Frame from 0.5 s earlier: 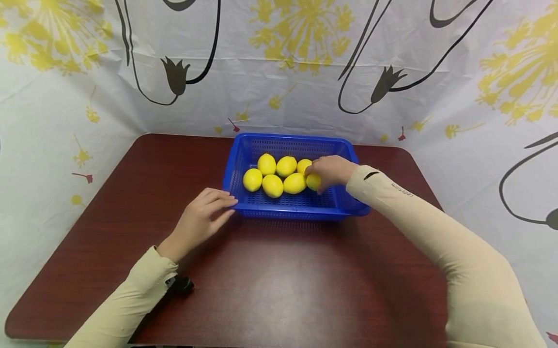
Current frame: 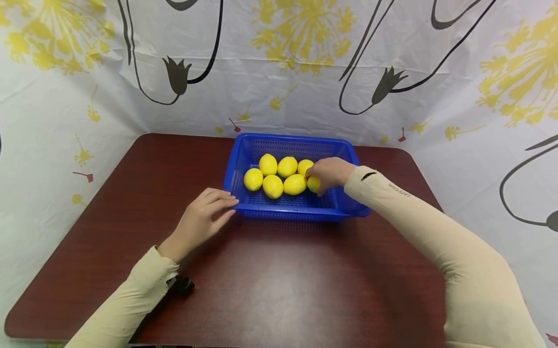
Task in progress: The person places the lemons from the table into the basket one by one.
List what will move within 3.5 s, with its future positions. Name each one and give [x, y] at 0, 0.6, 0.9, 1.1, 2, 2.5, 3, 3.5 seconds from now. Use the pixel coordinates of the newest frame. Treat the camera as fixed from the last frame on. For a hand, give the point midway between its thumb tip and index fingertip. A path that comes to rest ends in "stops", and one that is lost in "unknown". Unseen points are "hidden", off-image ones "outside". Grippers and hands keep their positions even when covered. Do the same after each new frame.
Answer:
right hand: [317, 188] [315, 191] [315, 193] [315, 193] [314, 190] [315, 180] [319, 170] unknown

